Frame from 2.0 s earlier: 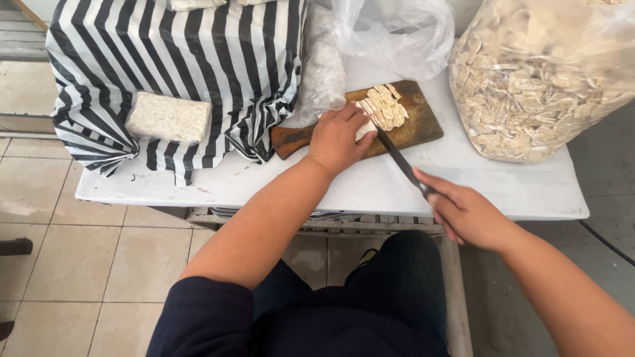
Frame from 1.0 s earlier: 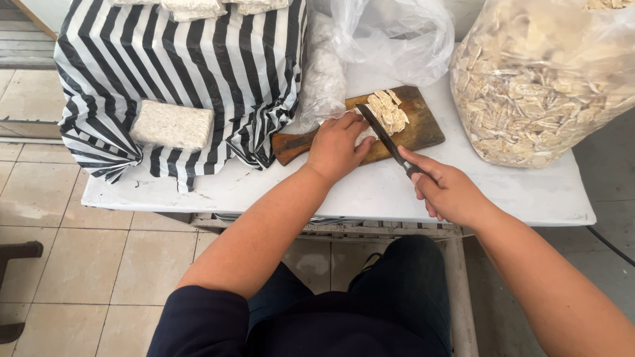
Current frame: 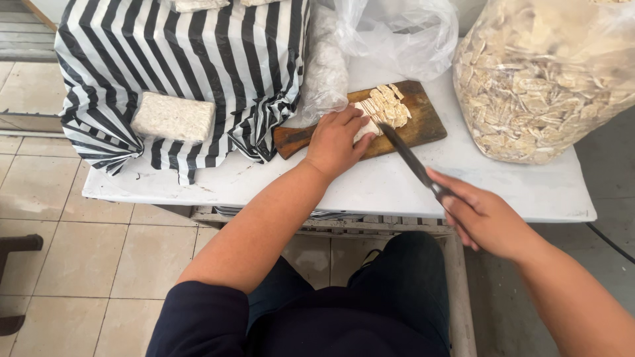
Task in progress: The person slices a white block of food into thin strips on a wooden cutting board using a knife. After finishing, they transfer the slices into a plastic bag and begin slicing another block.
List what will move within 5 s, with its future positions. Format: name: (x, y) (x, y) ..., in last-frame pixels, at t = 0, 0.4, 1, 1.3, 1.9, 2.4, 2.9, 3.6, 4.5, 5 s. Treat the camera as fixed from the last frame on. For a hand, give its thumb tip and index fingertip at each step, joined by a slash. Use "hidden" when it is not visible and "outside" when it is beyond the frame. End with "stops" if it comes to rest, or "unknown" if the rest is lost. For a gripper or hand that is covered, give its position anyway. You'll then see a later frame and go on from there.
kitchen knife with dark blade and brown handle: (419, 170) (398, 151) (390, 148) (423, 180) (395, 153) (395, 156) (413, 162) (381, 136) (397, 154) (381, 140)
right hand: (443, 201)/(430, 174) (418, 178)/(404, 150) (409, 171)/(396, 145) (450, 209)/(435, 183) (415, 180)/(400, 152) (411, 178)/(397, 152) (432, 191)/(420, 162) (397, 158)/(382, 132) (419, 181)/(404, 153) (400, 163)/(385, 136)

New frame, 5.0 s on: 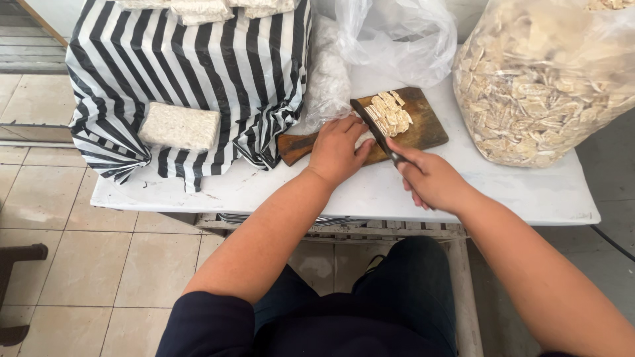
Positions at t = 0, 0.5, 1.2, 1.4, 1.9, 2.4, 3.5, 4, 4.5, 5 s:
kitchen knife with dark blade and brown handle: (384, 145) (415, 186) (409, 160) (397, 155) (392, 154) (382, 144) (380, 143) (416, 186) (394, 156) (378, 143)
right hand: (402, 168)/(387, 141) (435, 211)/(419, 182) (430, 187)/(417, 161) (418, 183)/(403, 155) (410, 181)/(396, 153) (395, 165)/(381, 138) (394, 164)/(380, 138) (439, 213)/(424, 187) (413, 182)/(399, 155) (391, 164)/(378, 138)

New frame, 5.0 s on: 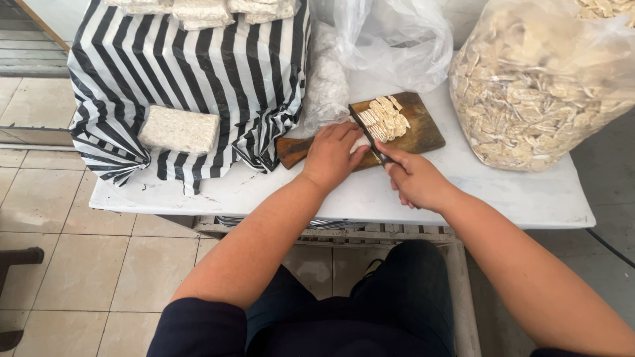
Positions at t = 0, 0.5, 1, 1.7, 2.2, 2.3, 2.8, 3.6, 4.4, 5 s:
kitchen knife with dark blade and brown handle: (375, 148) (399, 177) (393, 155) (407, 127) (428, 141) (429, 140) (426, 143) (389, 161) stops
white tempeh block: (356, 141) (356, 140) (357, 140) (342, 132) (342, 132) (342, 132) (347, 136) (354, 141) stops
left hand: (365, 148)/(360, 132) (366, 147)/(361, 132) (367, 149)/(360, 132) (377, 160)/(378, 150) (384, 165)/(387, 166) (383, 162)/(388, 162) (373, 117)/(379, 112) (358, 156)/(348, 121) (365, 152)/(362, 129) (364, 152)/(361, 132)
right hand: (388, 169)/(375, 142) (417, 205)/(404, 180) (412, 180)/(399, 154) (422, 153)/(414, 122) (436, 172)/(436, 142) (435, 172)/(436, 142) (433, 174)/(434, 144) (410, 188)/(397, 162) stops

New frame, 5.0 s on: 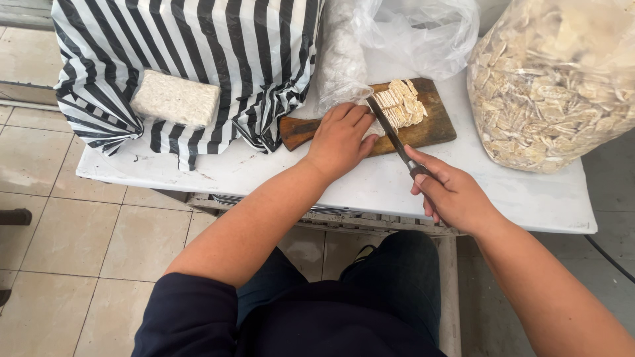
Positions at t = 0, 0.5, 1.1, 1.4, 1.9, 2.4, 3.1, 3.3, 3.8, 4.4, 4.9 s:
kitchen knife with dark blade and brown handle: (399, 147) (398, 144) (410, 176) (405, 155) (398, 148) (397, 154) (402, 155) (400, 152) (393, 146) (419, 165) (400, 151)
right hand: (420, 180)/(408, 150) (415, 171)/(400, 144) (429, 206)/(416, 180) (427, 190)/(414, 163) (417, 179)/(403, 149) (415, 184)/(401, 157) (423, 186)/(409, 157) (422, 184)/(408, 155) (406, 168)/(393, 139) (444, 199)/(429, 169) (419, 180)/(406, 152)

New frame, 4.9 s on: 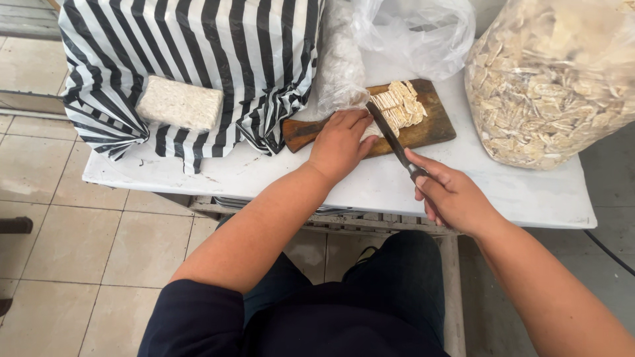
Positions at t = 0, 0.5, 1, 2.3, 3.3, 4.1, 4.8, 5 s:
kitchen knife with dark blade and brown handle: (400, 153) (395, 154) (415, 167) (410, 174) (389, 146) (400, 158) (391, 156) (410, 182)
right hand: (419, 181)/(406, 154) (411, 178)/(397, 152) (438, 200)/(423, 170) (431, 200)/(418, 175) (399, 162)/(385, 137) (421, 193)/(408, 163) (410, 183)/(396, 156) (429, 209)/(415, 183)

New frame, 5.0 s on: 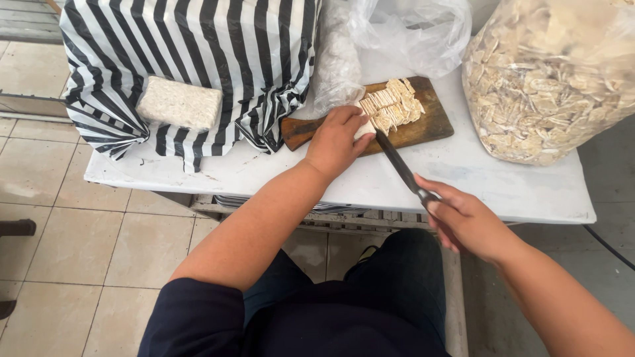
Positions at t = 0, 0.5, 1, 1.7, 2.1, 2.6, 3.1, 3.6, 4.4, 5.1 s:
kitchen knife with dark blade and brown handle: (409, 178) (398, 160) (393, 155) (403, 177) (399, 162) (382, 142) (397, 170) (400, 160) (398, 172) (391, 152)
right hand: (428, 205)/(414, 179) (419, 192)/(406, 163) (411, 184)/(399, 156) (422, 205)/(408, 181) (420, 195)/(406, 166) (398, 167)/(386, 140) (416, 199)/(403, 176) (422, 193)/(407, 166) (418, 199)/(405, 174) (408, 176)/(397, 151)

